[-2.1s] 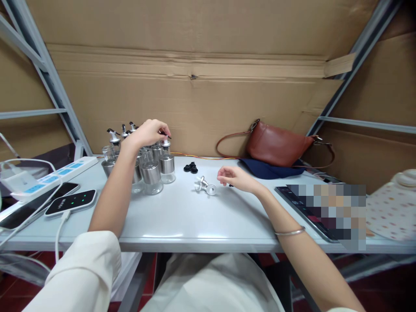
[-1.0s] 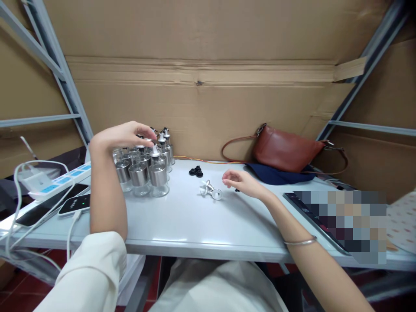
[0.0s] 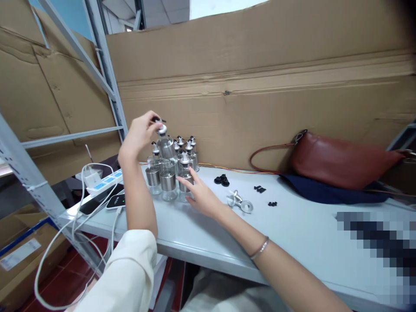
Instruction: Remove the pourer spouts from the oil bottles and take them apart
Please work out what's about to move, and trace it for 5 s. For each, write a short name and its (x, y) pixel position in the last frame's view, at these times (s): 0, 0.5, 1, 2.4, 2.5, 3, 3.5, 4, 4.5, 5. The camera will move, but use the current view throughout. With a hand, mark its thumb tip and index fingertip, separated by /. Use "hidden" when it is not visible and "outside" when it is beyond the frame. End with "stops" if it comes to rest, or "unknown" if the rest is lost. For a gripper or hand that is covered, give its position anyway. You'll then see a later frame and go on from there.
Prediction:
glass oil bottle with steel sleeve: (167, 151) (154, 181) (159, 181) (168, 181) (168, 181) (168, 181) (168, 181) (168, 181) (169, 181) (173, 180)
glass oil bottle with steel sleeve: hidden hidden hidden hidden (149, 149) (136, 168) (148, 168) (153, 174) stops
left hand: (161, 125)/(162, 123) (155, 132)/(153, 135) (162, 152)/(157, 150) unknown

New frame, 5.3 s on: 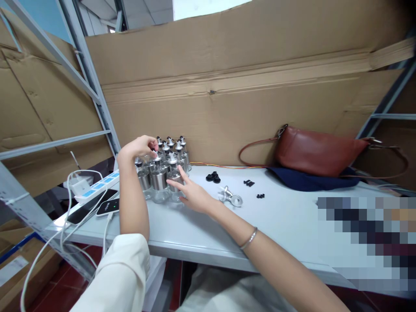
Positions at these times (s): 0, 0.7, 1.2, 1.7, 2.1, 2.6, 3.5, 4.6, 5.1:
glass oil bottle with steel sleeve: (174, 180) (174, 180) (202, 201) (250, 223) (258, 227) (253, 228) (252, 230) (180, 184) (183, 181)
silver pourer spout: (172, 160) (172, 160) (202, 172) (256, 188) (264, 193) (261, 191) (270, 174) (260, 208) (258, 211)
black ribbed spout stopper: hidden hidden hidden hidden hidden hidden (270, 186) (262, 217) hidden
black spout flip lever: hidden hidden hidden (258, 178) (266, 180) (262, 179) (273, 159) (258, 197) (255, 200)
left hand: (158, 157)/(155, 152) (159, 158)/(158, 149) (204, 180)/(222, 168) (273, 190)/(280, 183) (266, 194)/(271, 193) (257, 194)/(270, 190) (276, 208)/(277, 195) (175, 171)/(180, 169) (225, 176)/(224, 169)
right hand: (183, 197)/(168, 181) (184, 201)/(170, 185) (228, 221)/(196, 207) (265, 235)/(264, 229) (276, 210)/(278, 197) (259, 199)/(253, 187) (282, 178)/(258, 174) (259, 210)/(255, 208) (254, 215)/(257, 215)

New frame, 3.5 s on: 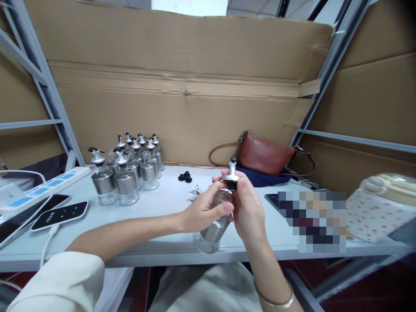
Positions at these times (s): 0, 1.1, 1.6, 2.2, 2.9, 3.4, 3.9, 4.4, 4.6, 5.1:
glass oil bottle with steel sleeve: (214, 227) (149, 185) stops
silver pourer spout: (231, 174) (224, 204) (222, 208) (212, 218) (212, 219) (212, 225) (213, 230) (215, 236) stops
black ribbed spout stopper: (231, 185) (225, 212) hidden hidden (207, 228) (208, 234) (210, 238) (212, 245) stops
black spout flip lever: (233, 161) (222, 195) (220, 198) (213, 206) (218, 213) (217, 217) (217, 219) hidden hidden hidden
left hand: (233, 204)/(236, 193) (144, 172)/(150, 170) (194, 177)/(193, 170) (217, 228)/(218, 215) (209, 236)/(215, 227) (214, 239)/(211, 228) (215, 243)/(213, 230) (220, 252)/(218, 237) stops
right hand: (239, 178)/(222, 175) (222, 207)/(219, 206) (218, 212)/(221, 211) (214, 218)/(214, 219) (218, 219)/(212, 204) (213, 222)/(210, 210) (217, 220)/(209, 217) (221, 225)/(214, 232) (220, 224)/(215, 237) (221, 223)/(216, 239)

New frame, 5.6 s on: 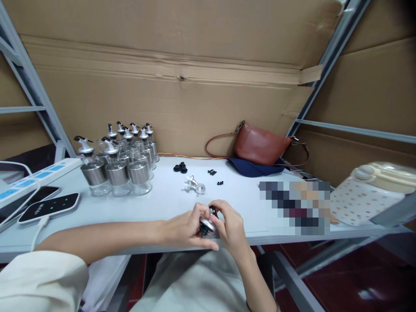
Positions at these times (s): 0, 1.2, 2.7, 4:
silver pourer spout: (208, 222) (210, 220) (204, 203) (205, 208)
black spout flip lever: (213, 211) (222, 174) (210, 173) (210, 173)
small black spout tip: hidden (216, 209) (210, 196) (229, 180)
left hand: (216, 245)/(207, 220) (216, 235)/(210, 223) (208, 214)/(209, 210) (211, 210)/(207, 217)
right hand: (211, 211)/(207, 210) (227, 174)/(224, 175) (213, 185)/(207, 189) (229, 180)/(229, 179)

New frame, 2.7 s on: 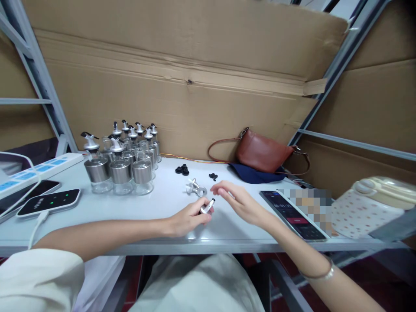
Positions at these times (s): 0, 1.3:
small black spout tip: (213, 200) (232, 186)
right hand: (217, 190)/(211, 193) (233, 185)/(232, 184)

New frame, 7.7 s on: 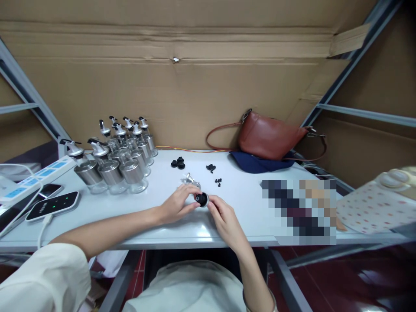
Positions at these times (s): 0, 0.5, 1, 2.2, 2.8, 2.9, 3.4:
silver pourer spout: (198, 198) (199, 197) (199, 203) (203, 205) (195, 209) (195, 207) (164, 166)
black ribbed spout stopper: (203, 199) (199, 199) (201, 207) (209, 207) (202, 211) (202, 209) (215, 186)
left hand: (198, 205)/(201, 196) (197, 205)/(202, 196) (200, 212)/(206, 204) (201, 207)/(200, 201) (193, 209)/(189, 207) (193, 205)/(188, 208) (164, 164)/(166, 178)
right hand: (208, 202)/(201, 203) (203, 209)/(200, 198) (202, 213)/(200, 205) (206, 205)/(209, 215) (199, 213)/(202, 219) (200, 212)/(204, 216) (210, 186)/(213, 188)

